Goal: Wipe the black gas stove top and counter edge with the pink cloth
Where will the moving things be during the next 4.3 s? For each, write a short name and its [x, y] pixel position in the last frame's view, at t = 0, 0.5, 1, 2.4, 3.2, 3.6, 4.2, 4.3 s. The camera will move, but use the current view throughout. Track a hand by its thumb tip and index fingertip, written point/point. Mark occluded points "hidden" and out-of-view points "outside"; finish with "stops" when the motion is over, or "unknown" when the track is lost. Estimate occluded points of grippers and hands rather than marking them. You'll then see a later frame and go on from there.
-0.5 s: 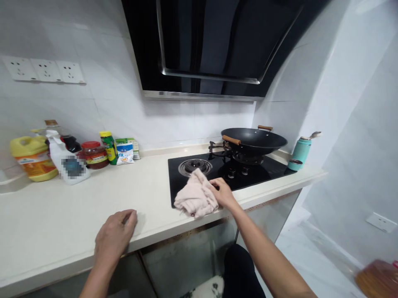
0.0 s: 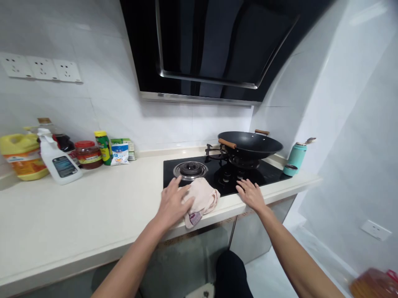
pink cloth: [200, 200] [241, 204] [188, 225] [125, 242] [148, 178] [156, 168] [161, 208] [162, 214]
left hand: [189, 197]/[188, 186] [247, 220]/[244, 197] [187, 239]/[184, 215] [133, 228]/[136, 214] [156, 172]/[150, 168] [165, 162]/[160, 160] [171, 206]/[172, 196] [172, 211]/[175, 201]
right hand: [239, 187]/[239, 182] [241, 187]/[237, 182] [240, 189]/[239, 184] [226, 197]/[224, 192] [214, 210]/[207, 192] [214, 207]/[206, 191] [211, 207]/[206, 196] [210, 207]/[207, 196]

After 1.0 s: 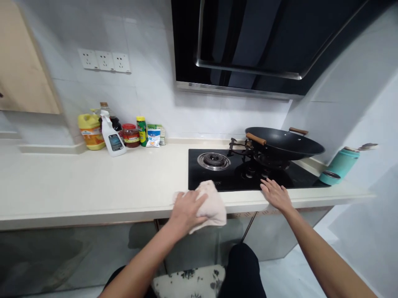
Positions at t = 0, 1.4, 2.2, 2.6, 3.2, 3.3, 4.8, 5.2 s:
pink cloth: [208, 206] [157, 206] [174, 161] [181, 153] [186, 187] [186, 192] [222, 151] [232, 158]
left hand: [207, 217]/[206, 197] [163, 197]/[166, 188] [182, 156]/[176, 152] [189, 148]/[184, 146] [194, 187]/[195, 179] [196, 192]/[197, 184] [229, 153]/[226, 150] [240, 164]/[238, 160]
right hand: [262, 186]/[262, 180] [247, 190]/[245, 185] [233, 199]/[228, 182] [233, 196]/[227, 180] [230, 196]/[227, 185] [230, 196]/[227, 185] unknown

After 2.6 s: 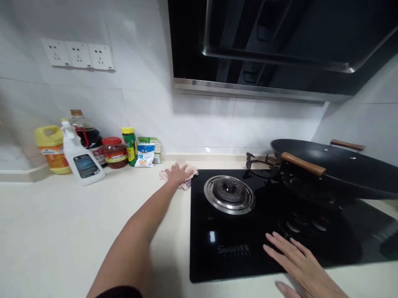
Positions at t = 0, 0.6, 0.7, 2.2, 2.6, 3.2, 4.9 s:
pink cloth: [182, 176] [187, 260] [188, 281] [239, 173] [258, 187] [246, 217] [226, 169]
left hand: [194, 170]/[188, 166] [203, 266]/[204, 238] [207, 286]/[209, 252] [251, 178]/[244, 171] [272, 200]/[266, 190] [266, 233]/[252, 211] [229, 171]/[226, 166]

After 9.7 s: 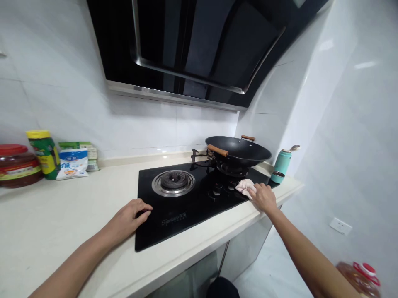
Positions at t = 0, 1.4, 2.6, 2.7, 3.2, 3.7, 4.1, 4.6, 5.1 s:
pink cloth: [247, 188] hidden [192, 197] [195, 205] [259, 195] [225, 215] [165, 245] [120, 273] [188, 228]
left hand: [151, 211]/[154, 211] [153, 215]/[156, 212] [153, 216]/[156, 211] [151, 216]/[155, 211] [139, 238]/[145, 228] [63, 275]/[71, 265] [59, 278]/[70, 266] [46, 278]/[62, 270] [53, 277]/[66, 268]

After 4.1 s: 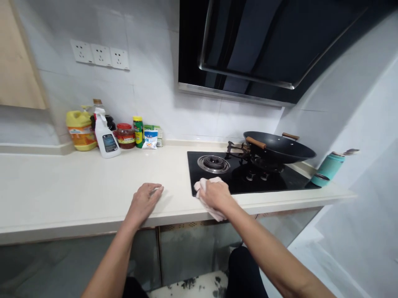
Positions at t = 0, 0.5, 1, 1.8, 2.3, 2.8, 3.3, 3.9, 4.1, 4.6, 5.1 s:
pink cloth: [209, 195] [188, 197] [224, 192] [171, 201] [238, 200] [292, 193] [208, 205] [181, 201] [184, 202] [181, 174] [181, 154]
left hand: [162, 188]/[162, 188] [158, 186]/[159, 188] [159, 188]/[160, 188] [153, 183]/[154, 181] [158, 185]/[155, 186] [162, 187]/[158, 188] [163, 189]/[162, 188] [187, 208]/[184, 193] [192, 213]/[190, 197] [192, 179]/[186, 171] [189, 154]/[184, 151]
right hand: [200, 189]/[205, 188] [186, 182]/[182, 183] [234, 174]/[232, 169] [147, 225]/[149, 200] [231, 206]/[231, 199] [292, 186]/[293, 190] [197, 207]/[201, 200] [206, 183]/[202, 179] [233, 188]/[229, 185] [233, 198]/[228, 187] [235, 199]/[230, 185]

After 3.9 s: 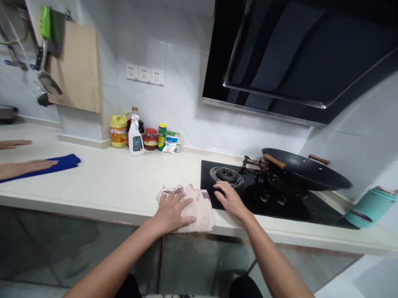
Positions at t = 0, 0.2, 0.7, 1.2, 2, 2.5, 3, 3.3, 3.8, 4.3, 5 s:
pink cloth: [190, 208] [193, 209] [193, 181] [196, 161] [195, 191] [196, 192] [213, 181] [223, 207] [207, 217] [138, 207] [180, 214]
left hand: [194, 216]/[193, 200] [198, 221]/[199, 205] [203, 188]/[198, 179] [204, 162]/[200, 159] [197, 198]/[198, 190] [195, 182]/[195, 183] [224, 192]/[219, 183] [234, 227]/[232, 212] [206, 239]/[216, 212] [119, 220]/[133, 202] [175, 225]/[180, 211]
right hand: [216, 194]/[212, 189] [244, 205]/[240, 201] [243, 216]/[239, 203] [246, 218]/[241, 202] [244, 215]/[241, 204] [243, 213]/[241, 203] [244, 212]/[241, 203] [245, 211]/[241, 204] [245, 212]/[242, 205] [247, 212]/[242, 205] [249, 210]/[243, 205]

